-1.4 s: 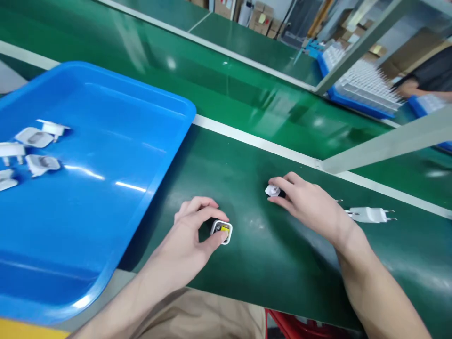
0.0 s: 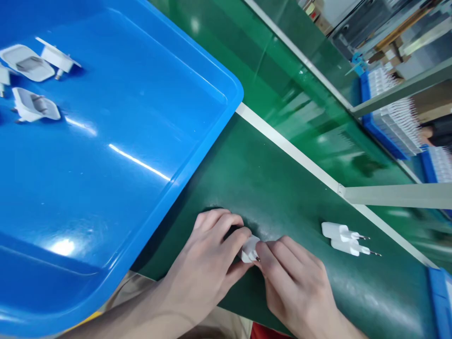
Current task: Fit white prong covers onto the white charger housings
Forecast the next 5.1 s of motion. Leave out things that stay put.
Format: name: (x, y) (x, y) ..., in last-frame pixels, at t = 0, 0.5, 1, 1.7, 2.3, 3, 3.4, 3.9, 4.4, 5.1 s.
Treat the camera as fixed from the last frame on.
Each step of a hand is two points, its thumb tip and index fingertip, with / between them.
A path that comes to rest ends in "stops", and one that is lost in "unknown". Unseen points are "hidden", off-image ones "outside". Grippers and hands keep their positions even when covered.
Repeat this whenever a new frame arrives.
white charger housing: (246, 250) (248, 246) (248, 246) (247, 247) (240, 241) (250, 242) (250, 240) (247, 240) (251, 241) (254, 243)
white prong cover: (252, 250) (261, 251) (267, 258) (252, 252) (244, 238) (240, 236) (236, 250) (235, 256) (244, 261) (233, 244)
left hand: (247, 249)/(252, 240) (249, 251)/(251, 237) (251, 252)/(253, 236) (250, 249)/(253, 235) (246, 248)/(249, 237) (248, 247)/(248, 241) (241, 251)/(255, 239) (242, 251)/(251, 236) (248, 251)/(259, 236) (248, 251)/(249, 230)
right hand: (267, 256)/(251, 250) (263, 256)/(256, 254) (270, 263)/(271, 254) (263, 252)/(251, 249) (252, 245)/(247, 250) (321, 255)/(305, 246) (330, 274)/(289, 242) (332, 274)/(289, 235) (329, 277)/(285, 238) (318, 258)/(288, 246)

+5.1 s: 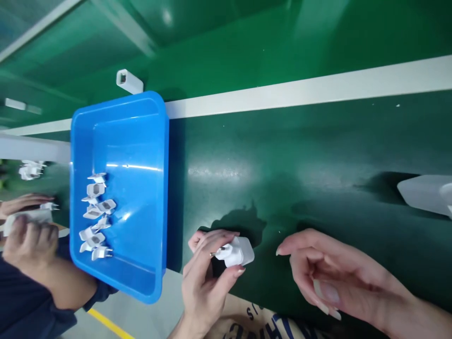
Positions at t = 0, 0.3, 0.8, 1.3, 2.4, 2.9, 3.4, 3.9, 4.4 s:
white charger housing: (241, 250) (250, 271) (296, 282) (286, 270) (286, 271) (258, 268) (246, 257) (255, 244) (263, 249)
white prong cover: (226, 251) (235, 259) (316, 278) (301, 278) (338, 261) (338, 260) (334, 260) (332, 260) (327, 252)
left hand: (235, 260)/(230, 239) (243, 279)/(227, 249) (307, 291)/(297, 251) (303, 282)/(295, 254) (277, 277)/(300, 283) (245, 263)/(261, 254) (245, 249)/(246, 239) (242, 215)/(275, 247) (257, 228)/(269, 241)
right hand: (312, 276)/(277, 252) (315, 281)/(289, 261) (305, 290)/(305, 277) (310, 285)/(298, 281) (349, 258)/(337, 232) (349, 249)/(332, 232) (340, 246)/(326, 237) (338, 245)/(326, 234) (335, 244)/(324, 232)

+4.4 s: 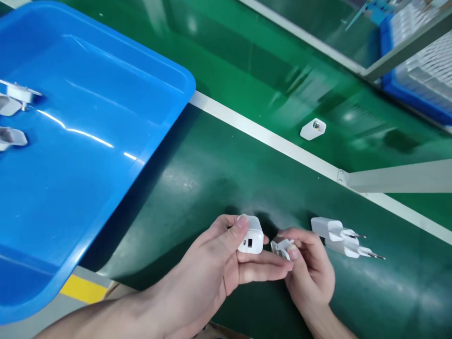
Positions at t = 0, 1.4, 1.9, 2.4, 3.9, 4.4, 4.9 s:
white charger housing: (250, 234) hidden (179, 248) (201, 251) (206, 247) stops
white prong cover: (282, 249) hidden hidden (205, 264) (207, 258) (206, 256) (204, 255)
white charger housing: (313, 129) (339, 137) (250, 186) (260, 190) stops
right hand: (289, 242)/(282, 235) (321, 137)/(332, 131) (227, 206)/(229, 209) (194, 267)/(199, 253) (220, 264)/(200, 257) unknown

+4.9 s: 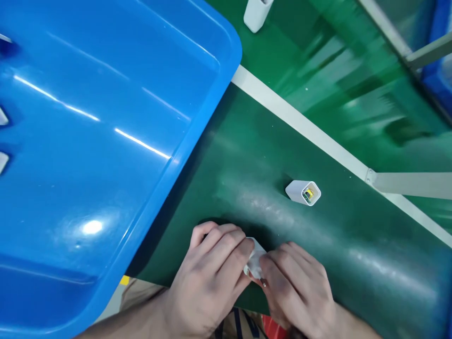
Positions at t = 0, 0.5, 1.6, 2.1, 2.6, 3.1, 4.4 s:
white charger housing: (253, 254) (256, 284) (249, 272) (256, 269) (252, 273) (254, 267) (257, 267)
white prong cover: (258, 264) (258, 263) (263, 281) (293, 292) (262, 282) (259, 278) (257, 276)
left hand: (250, 252)/(257, 246) (271, 298)/(248, 275) (256, 279)/(261, 264) (258, 275)/(259, 255) (254, 272)/(261, 263) (250, 267)/(259, 261) (252, 272)/(270, 267)

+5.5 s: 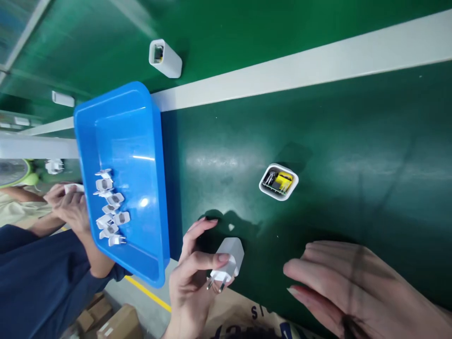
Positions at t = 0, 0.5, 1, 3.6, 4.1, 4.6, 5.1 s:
white charger housing: (230, 256) (267, 272) (278, 260) hidden hidden hidden hidden
white prong cover: (220, 277) (269, 284) (280, 270) hidden hidden hidden hidden
white charger housing: (278, 182) (278, 182) (278, 182) hidden hidden hidden (232, 239)
white charger housing: (165, 58) (165, 58) (165, 58) (278, 110) (245, 178) stops
white charger housing: (63, 99) (63, 99) (63, 99) (63, 99) (106, 86) (178, 147) (192, 164)
white prong cover: (122, 218) (122, 218) (122, 218) (122, 218) (122, 218) (122, 218) (115, 224)
right hand: (307, 277)/(292, 279) (258, 310)/(260, 267) (269, 312)/(271, 282) (266, 124)/(248, 118) (110, 100)/(99, 88) (170, 152)/(177, 139) (114, 232)/(113, 227)

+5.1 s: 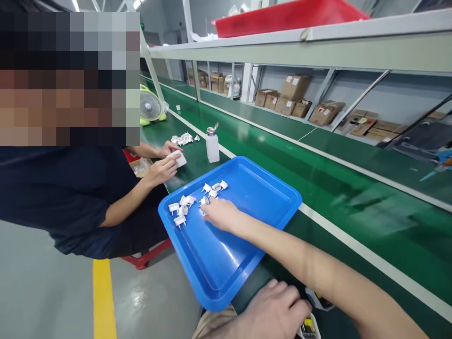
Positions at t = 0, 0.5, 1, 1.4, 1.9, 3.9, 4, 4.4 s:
white charger housing: (308, 328) outside outside outside outside outside stops
white charger housing: (319, 293) (319, 293) (319, 293) (319, 293) (319, 293) (330, 299) (333, 316) outside
white charger housing: (320, 248) (311, 257) stops
white prong cover: (203, 212) outside outside outside outside outside stops
left hand: (305, 331)/(302, 313) outside/(310, 337) (298, 332)/(318, 332) outside (305, 336)/outside (324, 320)/(329, 294) (329, 329)/(335, 313) outside
right hand: (205, 218)/(205, 214) outside/(344, 330) outside/(322, 336) outside/(308, 325) outside/(310, 330) outside outside outside

